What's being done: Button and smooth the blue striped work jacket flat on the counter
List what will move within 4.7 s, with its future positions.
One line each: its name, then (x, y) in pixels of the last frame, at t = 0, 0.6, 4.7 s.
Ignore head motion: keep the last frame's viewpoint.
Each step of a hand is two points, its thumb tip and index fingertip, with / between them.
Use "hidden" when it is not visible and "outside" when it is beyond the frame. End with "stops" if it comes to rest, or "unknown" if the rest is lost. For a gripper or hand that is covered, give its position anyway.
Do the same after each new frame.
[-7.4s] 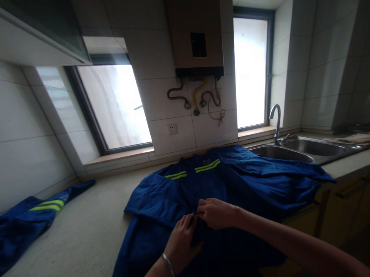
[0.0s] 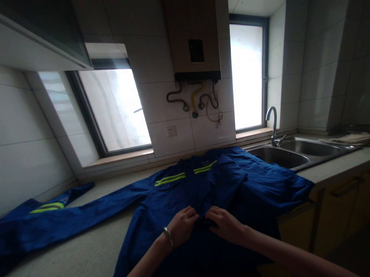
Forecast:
blue work jacket with yellow-green chest stripes: (195, 214) (195, 214) (193, 204)
right hand: (212, 227)/(206, 223) (211, 227)/(200, 221) (204, 154)/(203, 152)

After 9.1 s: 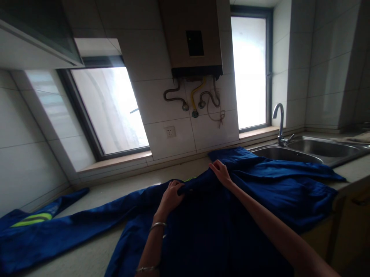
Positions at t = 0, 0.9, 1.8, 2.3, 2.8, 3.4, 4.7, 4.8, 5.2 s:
left hand: (183, 192)/(186, 185) (175, 191)/(177, 184) unknown
right hand: (210, 167)/(213, 169) (212, 170)/(209, 166) (211, 172)/(208, 164) (214, 171)/(208, 164) (214, 172)/(206, 165) (218, 171)/(210, 166) (213, 169)/(212, 168) (213, 169)/(212, 168) (215, 167)/(213, 165)

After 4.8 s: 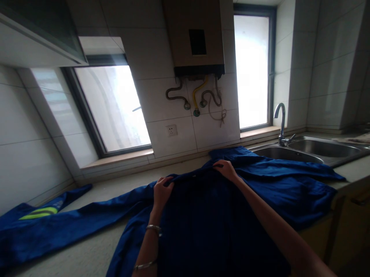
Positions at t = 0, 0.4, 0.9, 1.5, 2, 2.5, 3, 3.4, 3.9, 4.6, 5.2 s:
blue work jacket with yellow-green chest stripes: (199, 220) (200, 219) (200, 218) (201, 219) (201, 220) (200, 219) (196, 207) stops
left hand: (172, 182)/(174, 178) (173, 182)/(174, 180) (170, 179)/(175, 180) (170, 178)/(168, 175) (169, 178)/(166, 175) (168, 178)/(167, 175) (168, 158)/(164, 155) (185, 183)/(180, 178) (182, 184)/(180, 180) stops

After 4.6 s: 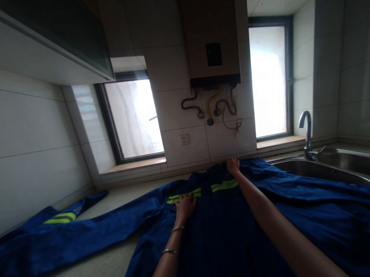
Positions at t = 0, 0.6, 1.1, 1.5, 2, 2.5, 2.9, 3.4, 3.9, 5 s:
left hand: (195, 199)/(193, 193) (194, 197)/(192, 193) (184, 196)/(184, 197) (168, 195)/(169, 189) (171, 195)/(165, 194) (185, 196)/(183, 190) (187, 196)/(187, 191) (179, 191)/(179, 186) (179, 192)/(178, 194) (181, 193)/(177, 190)
right hand: (229, 164)/(228, 165) (206, 181)/(210, 177) (189, 189)/(192, 183) (187, 191)/(188, 183) (188, 189)/(190, 183) (193, 181)/(191, 180) (190, 175)/(190, 173) (192, 167)/(192, 167) (185, 191)/(189, 185) (218, 179)/(220, 174)

